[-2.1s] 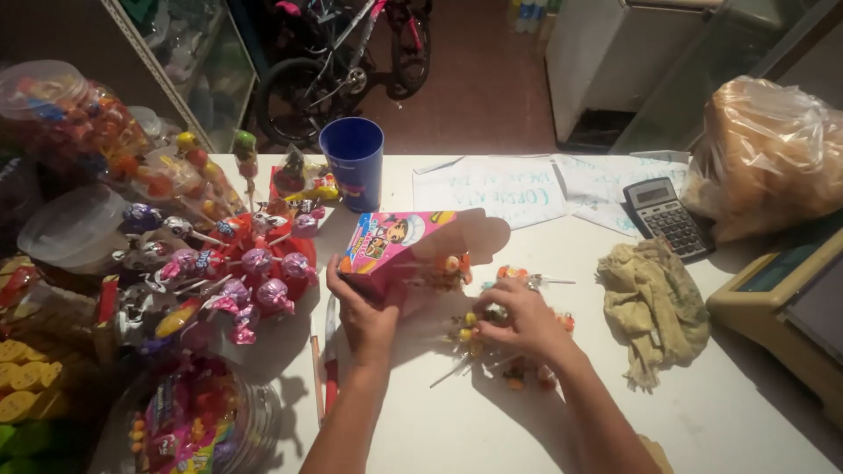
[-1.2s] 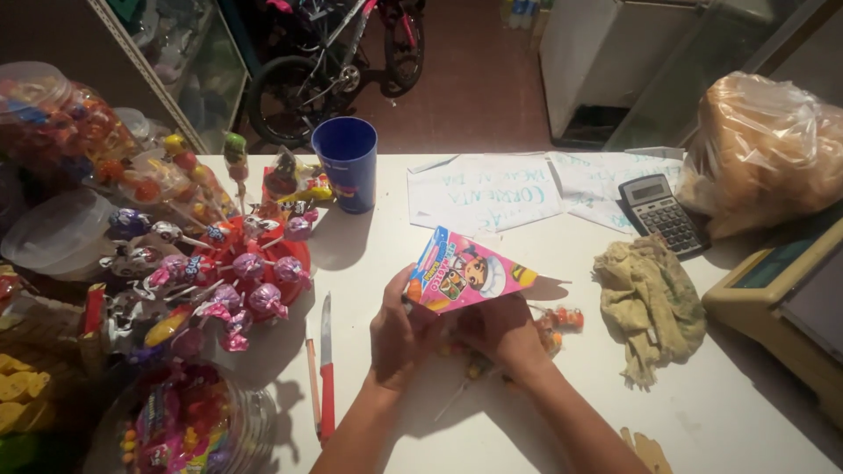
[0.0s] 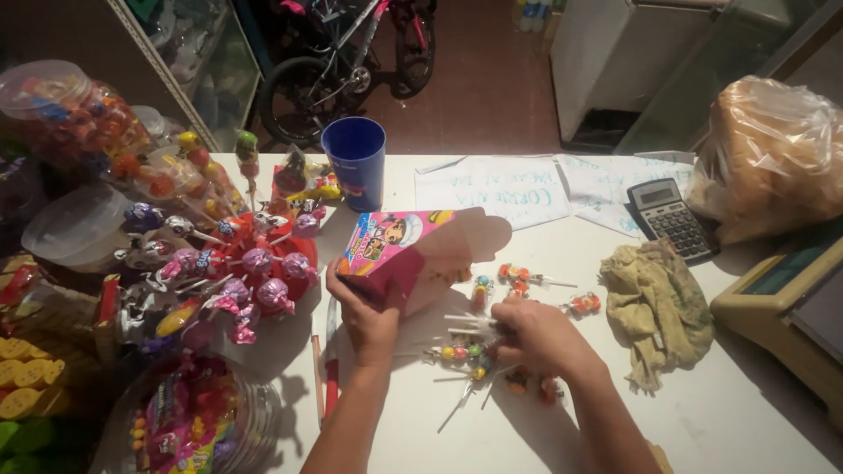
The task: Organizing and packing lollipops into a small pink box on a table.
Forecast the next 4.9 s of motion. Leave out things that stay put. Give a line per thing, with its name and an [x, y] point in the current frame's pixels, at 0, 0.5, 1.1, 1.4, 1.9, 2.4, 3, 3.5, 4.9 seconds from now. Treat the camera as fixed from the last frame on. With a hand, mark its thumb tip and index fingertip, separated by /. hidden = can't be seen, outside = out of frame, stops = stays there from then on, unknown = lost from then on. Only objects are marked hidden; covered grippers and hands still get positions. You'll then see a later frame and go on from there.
small pink cardboard display box: [406, 257] [415, 261] [448, 273] [427, 265] [420, 253] [433, 242] [416, 247] stops
left hand: [403, 284]/[336, 262] [416, 283]/[349, 261] [446, 297]/[386, 265] [431, 289]/[365, 266] [408, 282]/[349, 276] [420, 282]/[366, 274] [393, 316]/[370, 290] [464, 358]/[465, 344] [514, 367]/[508, 366]
right hand: [501, 355]/[500, 329] [478, 342]/[486, 320] [472, 312]/[469, 295] [483, 305]/[494, 307] [517, 300]/[527, 291] [468, 297]/[483, 244] [457, 285]/[456, 271] [491, 356]/[481, 327] [547, 312]/[545, 268]

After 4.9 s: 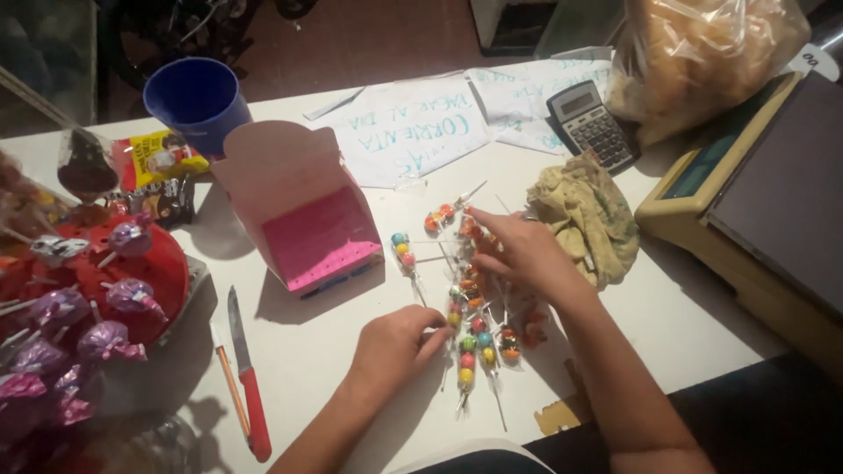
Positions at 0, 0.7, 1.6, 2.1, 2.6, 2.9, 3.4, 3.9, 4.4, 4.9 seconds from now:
orange and white figure lollipop: [440, 217] [442, 226] [395, 158] [372, 164] stops
orange and white figure lollipop: hidden hidden [439, 217] [439, 217] [439, 225] [440, 180] [407, 145] [407, 172] stops
left hand: [448, 332]/[443, 330] [451, 277]/[439, 253] [439, 285]/[440, 287] [442, 292]/[438, 283] [449, 293]/[444, 285] [445, 292]/[441, 292] [440, 293]/[438, 294] [442, 293]/[438, 298] [440, 286]/[433, 281] [443, 288]/[438, 269]
right hand: [476, 263]/[468, 215] [429, 254]/[442, 202] [395, 153]/[402, 144] [412, 159]/[409, 157] [448, 232]/[438, 222] [441, 188]/[436, 183] [403, 149]/[416, 153] [401, 173]/[414, 177] [446, 201]/[464, 197] [445, 216]/[449, 214]

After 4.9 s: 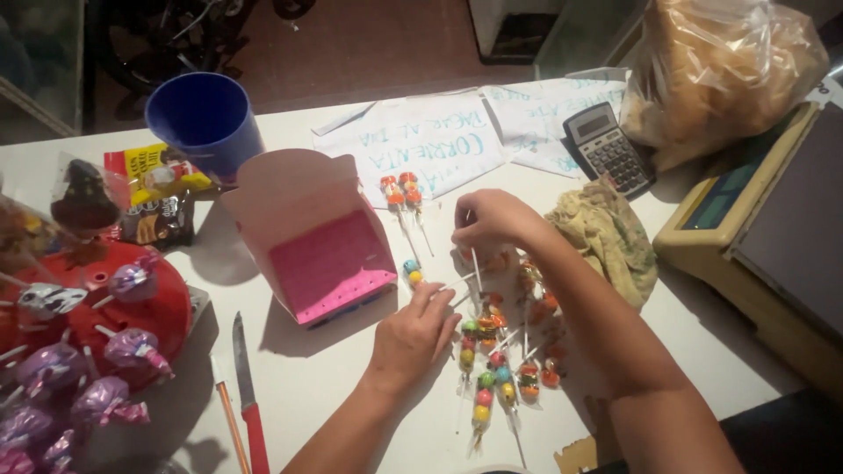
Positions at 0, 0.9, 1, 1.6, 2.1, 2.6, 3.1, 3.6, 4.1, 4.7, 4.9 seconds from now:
orange and white figure lollipop: [466, 248] [405, 178] [398, 184] stops
orange and dark green figure lollipop: [490, 263] [490, 263] [490, 263] [493, 254] [495, 229] [496, 249] [476, 254] [465, 256] [491, 168] [459, 203] [464, 204]
left hand: [455, 313]/[450, 294] [453, 314]/[447, 314] [453, 315]/[447, 313] [453, 316]/[445, 326] [453, 326]/[443, 332] [450, 321]/[418, 292] [427, 308]/[429, 291] [437, 311]/[441, 309] [439, 315]/[443, 319] stops
right hand: [458, 238]/[460, 235] [397, 163]/[397, 163] [395, 169]/[391, 168] [495, 267]/[481, 248] [495, 238]/[493, 227] [495, 258]/[491, 246] [484, 270]/[472, 228] [477, 254]/[467, 240] [493, 165]/[487, 163] [459, 187]/[454, 194] [472, 177]/[469, 167]

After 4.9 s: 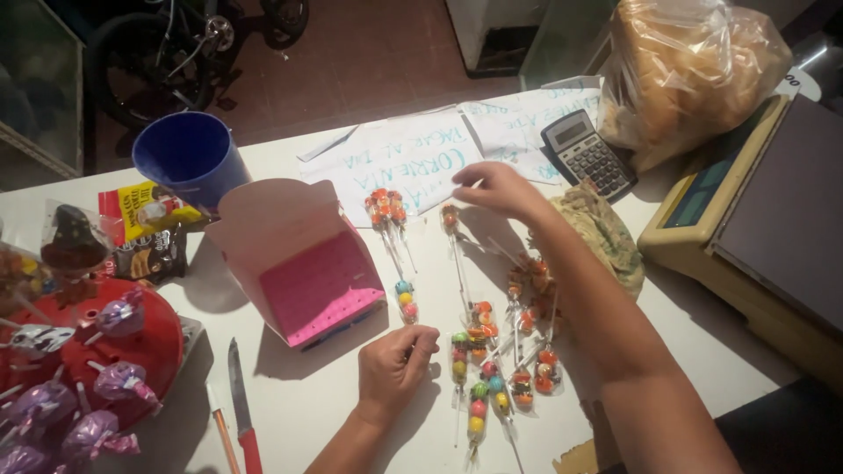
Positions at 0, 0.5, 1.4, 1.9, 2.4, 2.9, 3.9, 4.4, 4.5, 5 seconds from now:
orange and white figure lollipop: [482, 312] [482, 312] [484, 318] [520, 283] [417, 201] [406, 202] [400, 202] stops
left hand: [431, 336]/[437, 340] [436, 337]/[439, 344] [436, 339]/[438, 347] [434, 338]/[436, 357] [434, 339]/[435, 351] [435, 337]/[436, 353] [436, 337]/[440, 350] [456, 345]/[447, 347] [451, 345]/[450, 350] [441, 345]/[442, 351]
right hand: [454, 194]/[451, 183] [496, 302]/[488, 294] [488, 343]/[493, 320] [525, 292]/[512, 282] [413, 191]/[411, 194] [408, 195]/[406, 182] [486, 345]/[484, 341] [486, 415]/[514, 398] [491, 417]/[520, 405] [508, 404]/[504, 400]

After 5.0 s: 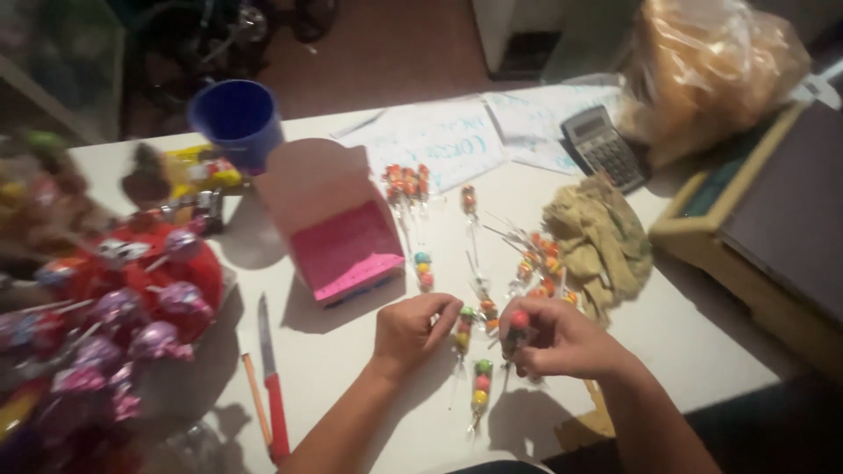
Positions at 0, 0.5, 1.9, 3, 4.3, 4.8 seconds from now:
red, blue and yellow ball lollipop: [518, 332] [411, 237] [298, 216] [308, 207] stops
green, pink and yellow ball lollipop: [465, 328] [465, 328] hidden [462, 334] [329, 217] [311, 214]
left hand: [456, 304]/[457, 311] [397, 323]/[378, 318] [391, 332]/[367, 328] [395, 327]/[365, 306] stops
right hand: [516, 357]/[513, 351] [407, 263]/[394, 235] [299, 217]/[324, 233] [480, 339]/[459, 335] [345, 222]/[325, 211] [322, 219]/[305, 206]

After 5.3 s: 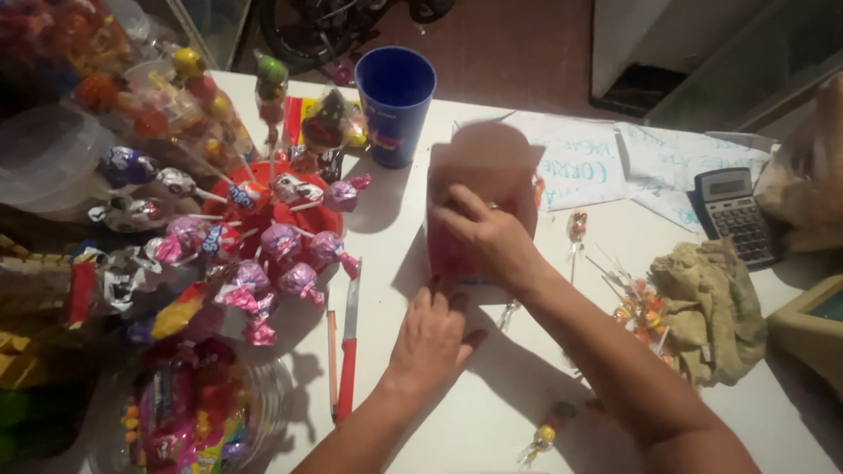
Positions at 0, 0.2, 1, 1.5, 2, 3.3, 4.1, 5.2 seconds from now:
green, pink and yellow ball lollipop: [555, 423] [555, 423] [554, 431] [529, 285] [474, 216] [459, 196] stops
left hand: [471, 346]/[452, 322] [478, 338]/[454, 304] [481, 336]/[458, 311] [479, 341]/[457, 310] [481, 330]/[458, 306] [476, 330]/[452, 265] [481, 330]/[461, 320] [479, 334]/[461, 325]
right hand: [448, 221]/[434, 216] [490, 220]/[481, 189] [563, 432]/[560, 426] [542, 299]/[529, 287] [485, 230]/[471, 229] [476, 239]/[483, 191] [570, 341]/[594, 348] [570, 345]/[570, 327]

